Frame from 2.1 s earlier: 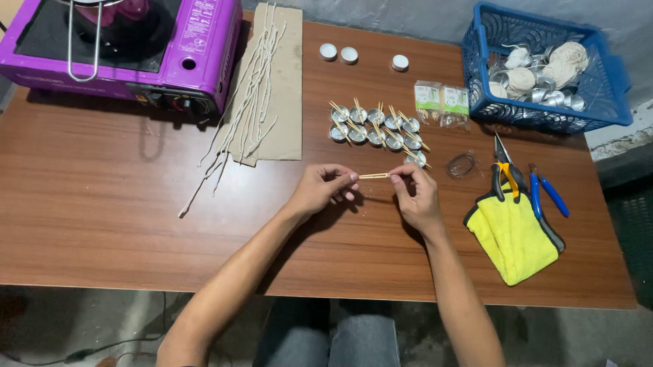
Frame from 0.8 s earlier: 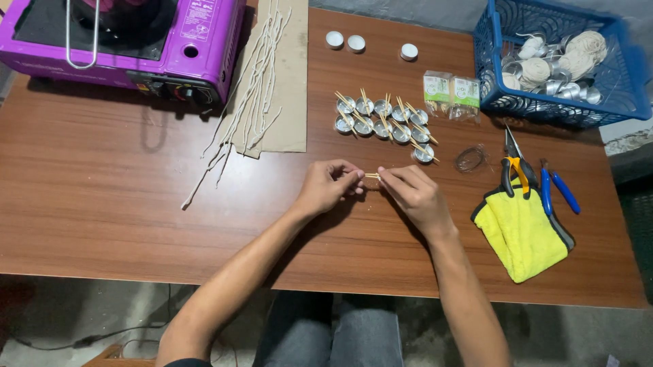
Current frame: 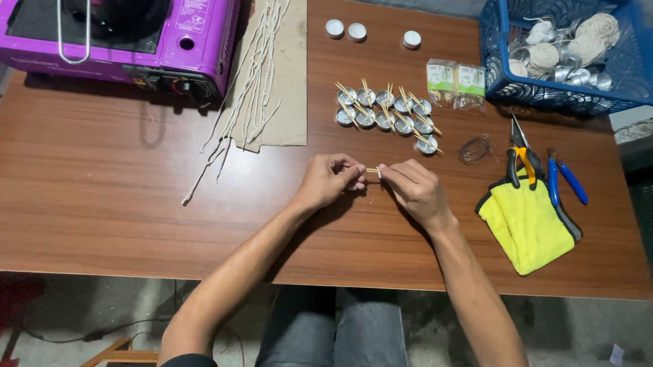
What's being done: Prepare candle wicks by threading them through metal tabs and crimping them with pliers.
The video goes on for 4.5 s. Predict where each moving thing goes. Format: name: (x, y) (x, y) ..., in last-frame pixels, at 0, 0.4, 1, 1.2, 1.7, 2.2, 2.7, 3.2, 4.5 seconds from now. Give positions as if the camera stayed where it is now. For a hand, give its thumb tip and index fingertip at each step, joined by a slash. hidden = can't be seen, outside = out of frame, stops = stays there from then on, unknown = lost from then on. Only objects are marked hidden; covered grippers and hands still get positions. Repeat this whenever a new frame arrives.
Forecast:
left hand: (361, 169)/(365, 168) (368, 178)/(377, 165) (361, 178)/(369, 169) (360, 178)/(368, 171) (370, 178)/(370, 178) (373, 180)/(379, 177) (371, 185)/(374, 187) (370, 184)/(370, 185) (364, 177)/(369, 175)
right hand: (384, 174)/(379, 173) (386, 175)/(381, 172) (386, 175)/(381, 172) (385, 175)/(380, 173) (386, 176)/(379, 172) (382, 182)/(377, 175) (382, 182)/(380, 175) (384, 177)/(380, 172) (515, 186)/(501, 179)

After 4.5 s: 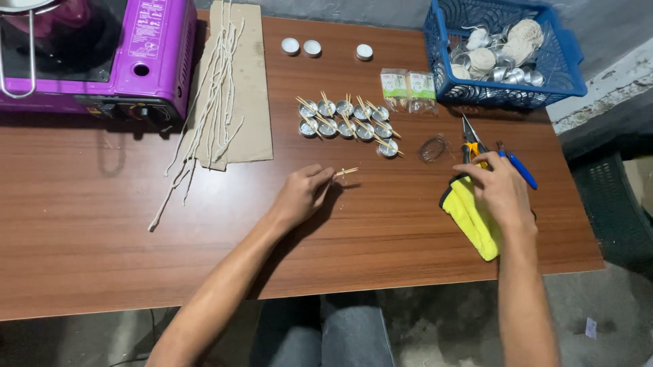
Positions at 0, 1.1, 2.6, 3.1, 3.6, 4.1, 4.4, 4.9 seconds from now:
pair of wooden toothpicks with short wick: (344, 172) (349, 171) (351, 181) (356, 180) (362, 182) (360, 180) (360, 180) (356, 185)
coil of thin wire: (433, 149) (441, 217) (374, 237) (379, 242) (383, 246) (388, 242) (385, 241) (376, 241)
left hand: (331, 183)/(336, 181) (335, 180)/(340, 177) (341, 191)/(348, 184) (342, 191)/(349, 184) (345, 191)/(350, 187) (344, 192)/(347, 188) (343, 191)/(349, 187) (344, 188)/(354, 183)
right hand: (471, 178)/(458, 173) (462, 165)/(459, 154) (359, 186)/(357, 169) (361, 185)/(357, 171) (363, 188)/(360, 179) (368, 189)/(363, 185) (366, 190)/(363, 186) (363, 192)/(359, 179)

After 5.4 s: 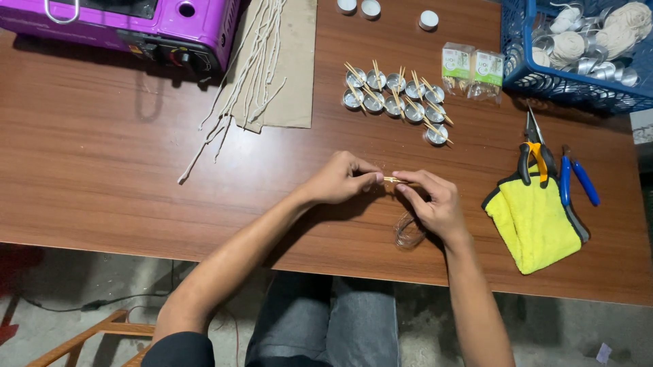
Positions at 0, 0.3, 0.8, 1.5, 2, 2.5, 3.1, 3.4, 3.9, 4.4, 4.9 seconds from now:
pair of wooden toothpicks with short wick: (393, 179) (392, 187) (390, 201) (391, 194) (392, 182) (393, 205) (389, 175) (398, 196) (392, 181) (393, 200) (390, 178)
coil of thin wire: (409, 230) (409, 229) (407, 231) (407, 234) (406, 235) (418, 231) (400, 238) (414, 230) (395, 223) (404, 219) (397, 224)
left hand: (379, 181)/(388, 184) (379, 187)/(385, 189) (376, 197)/(382, 201) (378, 192)/(385, 193) (377, 181)/(383, 182) (376, 198)/(383, 206) (377, 176)/(382, 181) (385, 196)/(389, 200) (377, 182)/(383, 187) (377, 199)/(384, 203) (376, 179)/(380, 182)
right hand: (395, 186)/(392, 177) (396, 191)/(392, 185) (397, 202)/(390, 199) (391, 200)/(391, 194) (396, 190)/(392, 177) (399, 197)/(398, 202) (396, 190)/(391, 185) (401, 183)/(396, 181) (395, 201)/(394, 198) (399, 192)/(397, 192) (395, 195)/(392, 192)

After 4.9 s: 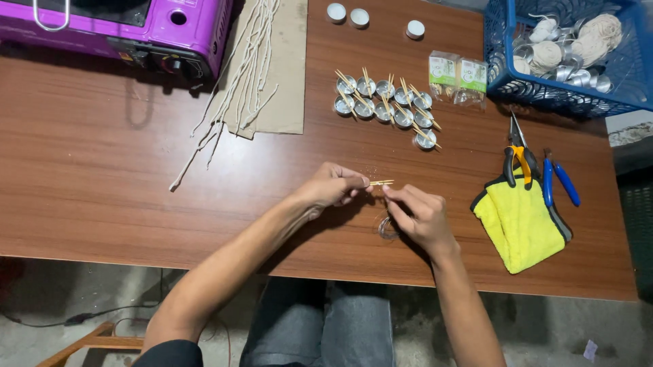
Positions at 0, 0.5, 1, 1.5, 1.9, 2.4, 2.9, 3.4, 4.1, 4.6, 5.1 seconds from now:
pair of wooden toothpicks with short wick: (381, 182) (387, 167) (388, 172) (387, 171) (384, 168) stops
coil of thin wire: (389, 226) (418, 191) (396, 213) stops
blue-handled wire cutters: (556, 178) (556, 178) (555, 176) (574, 176) (435, 203) (414, 199) (409, 199) (409, 199) (575, 190) (560, 197) (561, 196)
left hand: (367, 184)/(371, 187) (375, 171)/(381, 170) (377, 173)/(381, 180) (375, 174)/(379, 180) (373, 172)/(377, 167) (374, 174)/(379, 170) (373, 172)/(378, 169) (372, 173)/(378, 171) (371, 169)/(377, 169) (373, 169)/(380, 172) (371, 169)/(375, 168)
right hand: (386, 199)/(383, 196) (425, 187)/(421, 174) (551, 183)/(564, 181) (571, 188)/(565, 195) (424, 206)/(441, 211) (403, 202)/(420, 210) (400, 201)/(417, 210) (401, 204)/(417, 215) (568, 197)/(565, 209) (541, 193)/(558, 208) (542, 194)/(560, 205)

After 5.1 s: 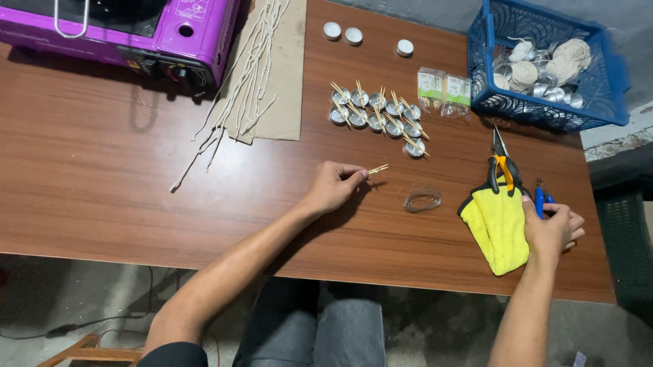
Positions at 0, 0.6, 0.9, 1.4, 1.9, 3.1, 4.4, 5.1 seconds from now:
pair of wooden toothpicks with short wick: (377, 169) (378, 172) (379, 175) (379, 179) (375, 184) (379, 187) (380, 189) (386, 187)
blue-handled wire cutters: (542, 200) (542, 203) (561, 208) stops
left hand: (365, 172)/(369, 172) (366, 173)/(371, 173) (368, 175)/(373, 175) (367, 179)/(373, 180) (364, 182)/(370, 186) (369, 185)/(374, 187) (372, 185)/(378, 183) (376, 187)/(369, 194)
right hand: (526, 199)/(542, 210) (540, 198)/(548, 202) (475, 176)/(474, 179) (391, 180)/(390, 173) (381, 186)/(382, 181) (384, 190)/(385, 187) (388, 188)/(386, 184) (392, 193)/(389, 187)

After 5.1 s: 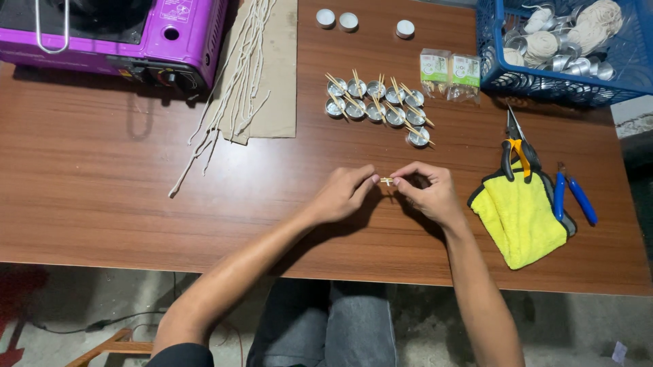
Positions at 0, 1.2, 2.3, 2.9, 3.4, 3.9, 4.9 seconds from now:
orange and black needle-nose pliers: (515, 145) (515, 145) (536, 141) (443, 181) (427, 196) stops
black-handled scissors: (527, 147) (541, 142) hidden (543, 146) stops
left hand: (375, 181)/(368, 189) (369, 168)/(351, 183) (367, 170)/(353, 186) (365, 175)/(358, 188) (368, 179)/(356, 193) (369, 183)/(360, 194) (370, 184)/(361, 197)
right hand: (393, 186)/(390, 181) (538, 151)/(540, 158) (545, 139)/(533, 155) (439, 196)/(457, 201) (425, 211)/(446, 215) stops

